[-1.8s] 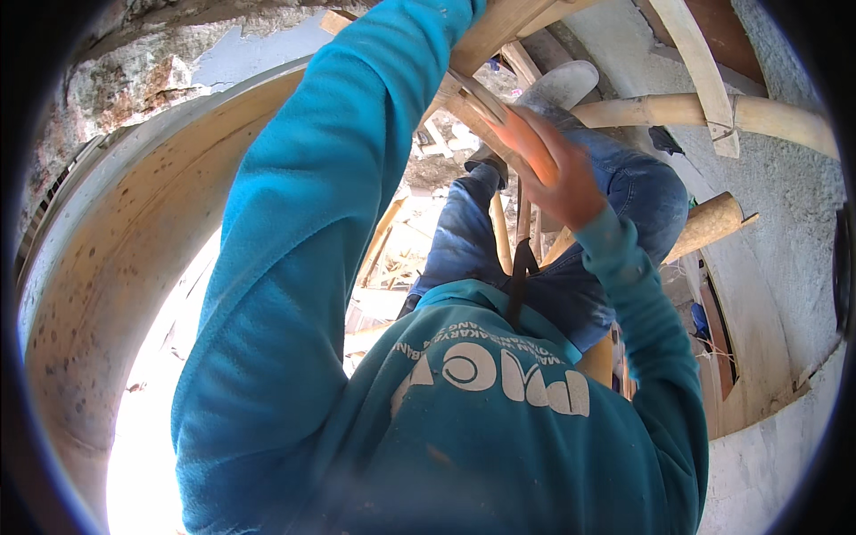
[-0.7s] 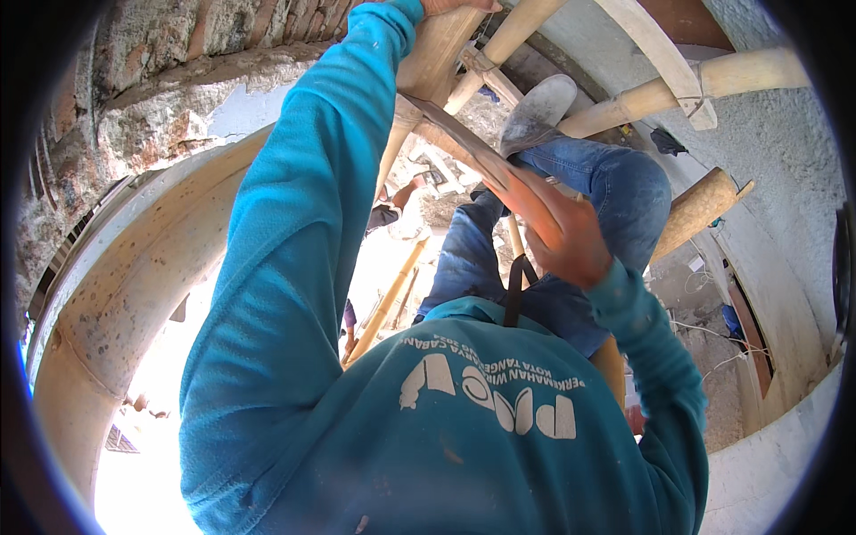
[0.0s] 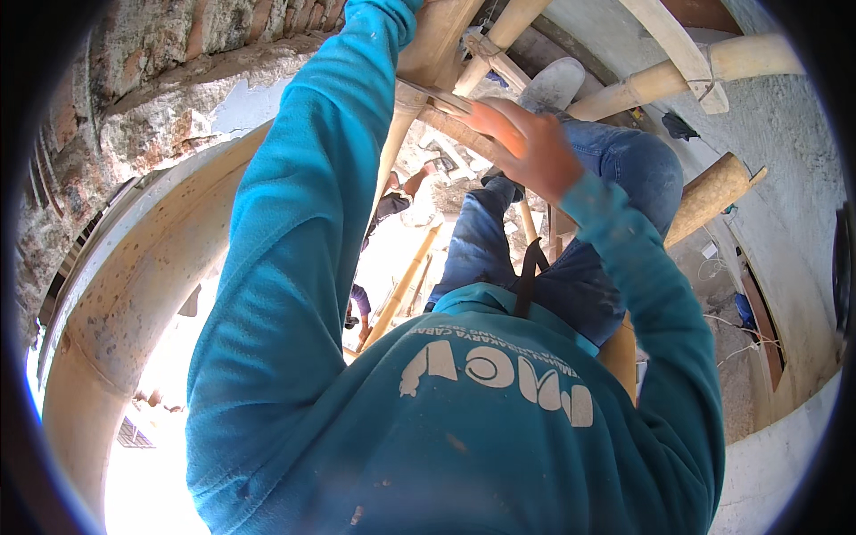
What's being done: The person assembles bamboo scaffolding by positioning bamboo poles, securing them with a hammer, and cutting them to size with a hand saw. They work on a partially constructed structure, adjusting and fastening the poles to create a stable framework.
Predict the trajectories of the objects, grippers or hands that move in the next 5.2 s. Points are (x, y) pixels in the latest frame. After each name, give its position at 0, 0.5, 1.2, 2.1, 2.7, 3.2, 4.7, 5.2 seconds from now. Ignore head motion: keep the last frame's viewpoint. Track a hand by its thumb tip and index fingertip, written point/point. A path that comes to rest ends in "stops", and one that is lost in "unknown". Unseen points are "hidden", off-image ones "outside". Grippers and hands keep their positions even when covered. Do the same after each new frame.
hand saw with orange handle: (461, 107) (421, 97) (463, 130) (505, 59) outside outside (619, 40) (619, 40)
short hollow bamboo offcut: (439, 37) (439, 35) (440, 44) outside (415, 69) (418, 165) (366, 322) (409, 268)
long metal nail: hidden hidden hidden hidden (319, 14) (342, 107) (320, 302) (316, 294)
right hand: (505, 164)/(488, 118) (480, 140)/(458, 97) (515, 178)/(497, 127) (553, 130)/(551, 77) (691, 80)/(691, 37) (689, 58)/(705, 24) (354, 349)/(343, 319) (424, 289)/(399, 250)

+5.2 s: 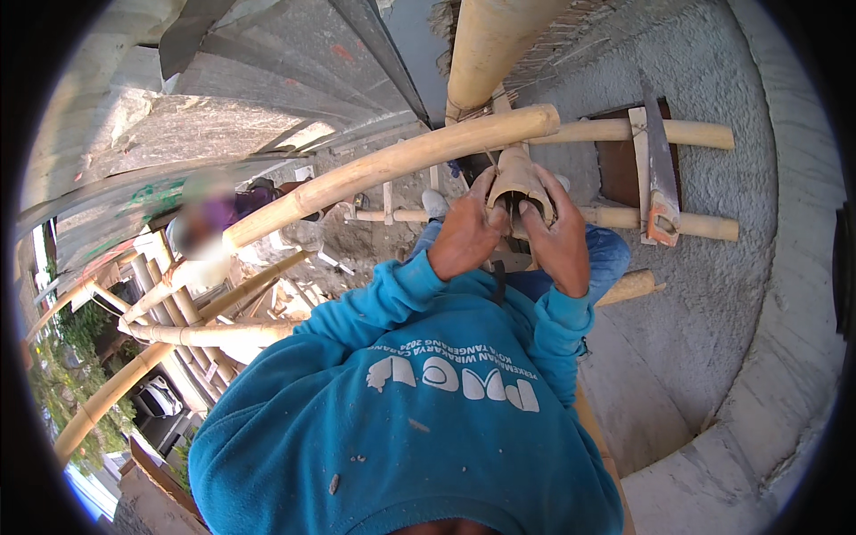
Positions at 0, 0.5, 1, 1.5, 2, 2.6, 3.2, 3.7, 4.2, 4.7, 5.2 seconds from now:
short hollow bamboo offcut: (516, 190) (382, 190) (252, 274) (221, 358) (225, 361) (227, 359) (234, 280) (304, 209) (321, 212) (323, 210) (349, 210)
narrow split bamboo strip: hidden (474, 211) (465, 147) (332, 207) (353, 225) (303, 239) hidden hidden hidden hidden hidden
long metal nail: (417, 148) (365, 153) hidden hidden hidden hidden hidden hidden hidden (261, 220) (279, 214)
left hand: (498, 210)/(490, 168) (360, 197)/(372, 175) (222, 318)/(224, 301) (223, 408)/(218, 392) (231, 405)/(224, 389) (234, 402)/(227, 387) (225, 334)/(211, 312) (260, 266)/(257, 247) (290, 243)/(286, 223) (286, 273)/(275, 248) (295, 259)/(289, 235)
right hand: (525, 207)/(533, 172) (547, 195)/(525, 171) (560, 144)/(546, 132) (384, 160)/(371, 153) (363, 200)/(347, 205) (323, 222)/(310, 224) (256, 310)/(255, 294) (300, 246)/(308, 233) (342, 223)/(341, 216) (335, 245)/(334, 204) (354, 237)/(347, 217)

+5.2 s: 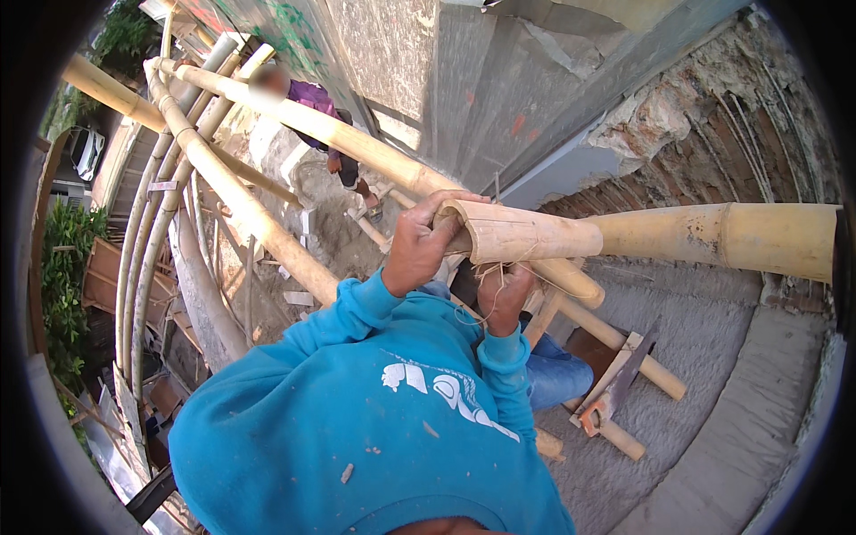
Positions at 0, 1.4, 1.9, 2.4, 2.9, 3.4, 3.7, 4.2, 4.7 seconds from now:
short hollow bamboo offcut: (522, 234) (541, 252) (423, 148) (341, 158) (252, 204) hidden hidden hidden hidden
long bamboo pole: (381, 158) (381, 158) (381, 158) (381, 158) (381, 158) (381, 158) (416, 173) (394, 184) (440, 198)
long metal nail: (496, 185) hidden (512, 274) (558, 268) (524, 206) (540, 240) (558, 272) (594, 332) (596, 356)
left hand: (464, 217)/(478, 201) (501, 276)/(512, 233) (446, 166)/(410, 140) (372, 161)/(325, 150) (279, 215)/(228, 217) (323, 198)/(293, 196) (414, 161)/(400, 186) (380, 144)/(382, 153) (429, 160)/(434, 171)
right hand: (487, 248)/(493, 232) (538, 259)/(528, 263) (506, 278)/(494, 295) (564, 278)/(556, 289) (537, 211)/(535, 228) (545, 253)/(539, 267) (566, 286)/(557, 297) (587, 344)/(574, 341) (588, 364)/(579, 358)

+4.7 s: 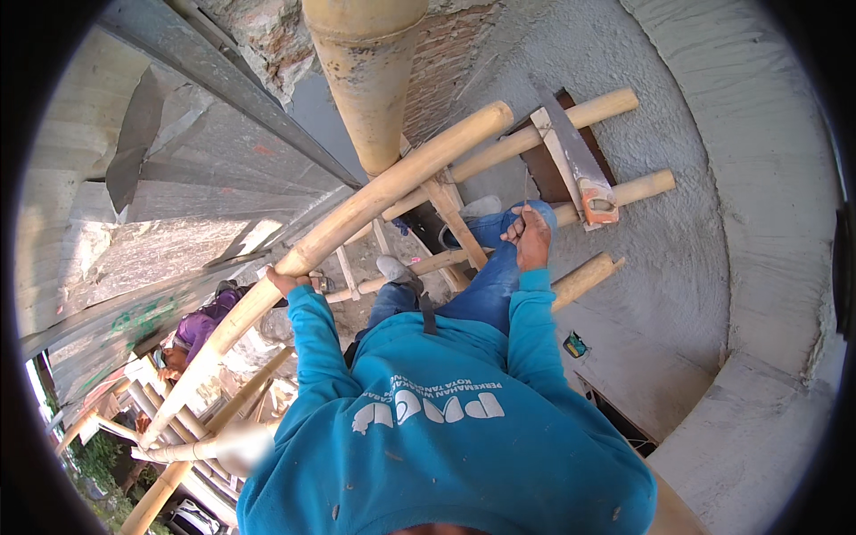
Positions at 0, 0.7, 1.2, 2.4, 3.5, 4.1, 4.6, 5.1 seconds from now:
long bamboo pole: (314, 247) (340, 212) (356, 205) (334, 229) (309, 244) (307, 244) (306, 241) (297, 244)
long metal nail: (524, 191) (520, 214) (530, 201) (515, 189) (455, 176) (431, 191) (422, 195) (422, 198)
left hand: (265, 264)/(280, 256) (295, 228)/(312, 223) (334, 229)/(325, 237) (343, 239)/(328, 215) (353, 233)/(337, 209) (351, 232)/(336, 206) (352, 232)/(335, 202) (402, 208)/(390, 203)
right hand: (527, 206)/(514, 212) (527, 211)/(514, 216) (536, 193)/(523, 194) (512, 187)/(503, 185) (455, 182)/(456, 180) (434, 196)/(435, 194) (426, 205)/(426, 205) (427, 205)/(422, 208)

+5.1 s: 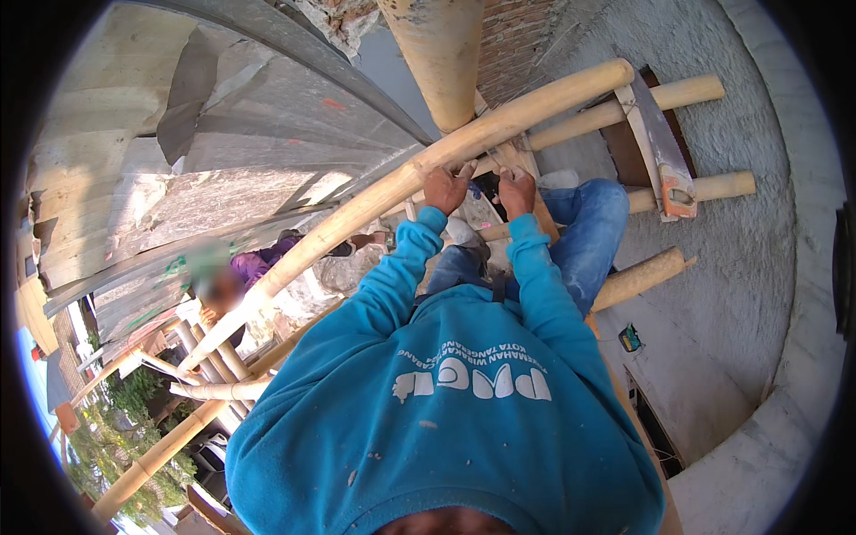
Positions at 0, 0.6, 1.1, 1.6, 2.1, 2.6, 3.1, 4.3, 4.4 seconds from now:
long metal nail: (496, 162) (481, 175) (485, 172) (502, 166) (379, 203) (295, 342) (283, 354) hidden hidden
left hand: (475, 170)/(462, 164) (485, 156)/(489, 163) (480, 154)/(488, 161) (491, 148)/(492, 155) (377, 207)/(385, 198) (289, 345)/(287, 336) (283, 357)/(279, 346) (315, 393)/(324, 389) (312, 397)/(321, 391)
right hand: (501, 170)/(496, 172) (494, 174)/(490, 176) (491, 180)/(492, 182) (505, 182)/(505, 184) (551, 169)/(550, 167) (614, 164)/(608, 158) outside unknown

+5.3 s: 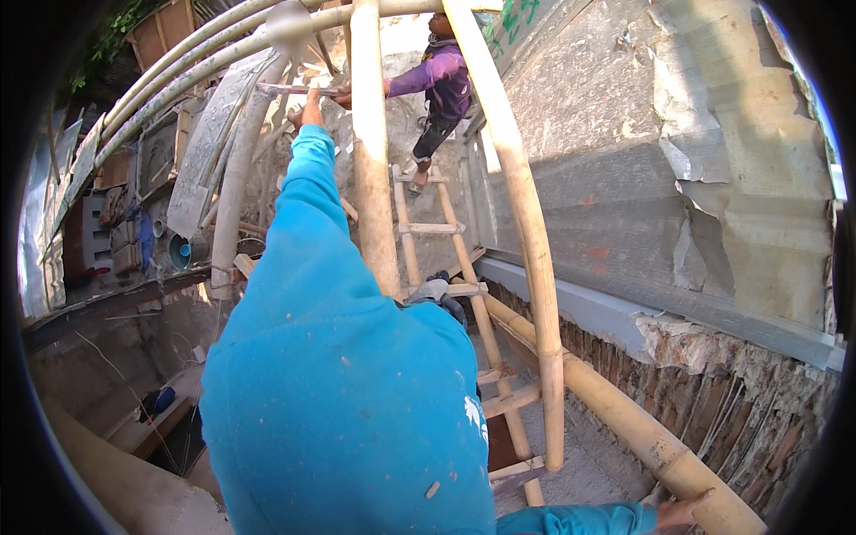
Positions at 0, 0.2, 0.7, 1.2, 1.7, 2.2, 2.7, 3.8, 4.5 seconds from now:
claw hammer: (294, 90) (319, 110) (302, 71) (489, 176) (536, 404) (488, 445) (492, 454) (485, 444) (499, 404)
long metal nail: hidden hidden hidden hidden hidden (515, 346) (513, 387) (521, 371) (523, 381)
left hand: (312, 90)/(300, 106) (295, 86)/(293, 101) (293, 49)/(277, 51) (501, 158)/(497, 152) (556, 384)/(552, 370) (513, 352)/(512, 348) (521, 387)/(516, 386) (531, 374)/(522, 376) (534, 380)/(527, 385)
right hand: (715, 483)/(713, 501) (715, 487)/(714, 499) (705, 485)/(708, 487) (665, 450)/(673, 478) (530, 393)/(538, 395) (492, 437)/(488, 435) (490, 444)/(489, 447) (496, 437)/(489, 438) (506, 403)/(501, 404)

